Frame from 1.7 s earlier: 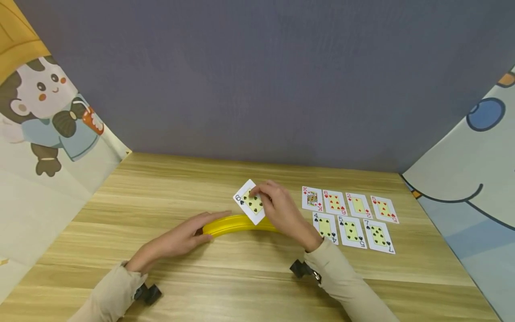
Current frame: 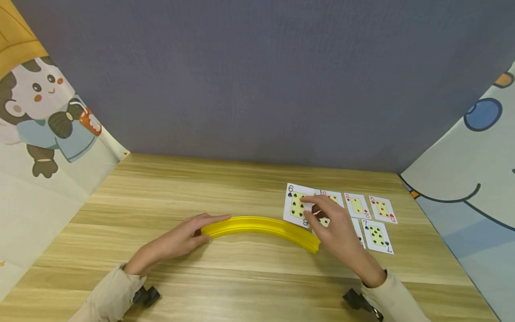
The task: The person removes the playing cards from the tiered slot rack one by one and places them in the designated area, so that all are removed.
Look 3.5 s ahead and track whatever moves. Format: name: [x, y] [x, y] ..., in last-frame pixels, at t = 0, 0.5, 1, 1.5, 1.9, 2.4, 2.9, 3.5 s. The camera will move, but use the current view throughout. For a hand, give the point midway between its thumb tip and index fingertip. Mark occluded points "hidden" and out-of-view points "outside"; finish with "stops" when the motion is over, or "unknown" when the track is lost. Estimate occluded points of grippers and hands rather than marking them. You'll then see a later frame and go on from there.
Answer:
six of spades playing card: [299, 206] [331, 201] [364, 208] [387, 226] [403, 233] [408, 247] stops
right hand: [306, 209] [342, 205] [374, 208] [399, 225] [416, 231] [421, 243] [413, 249] [412, 250]

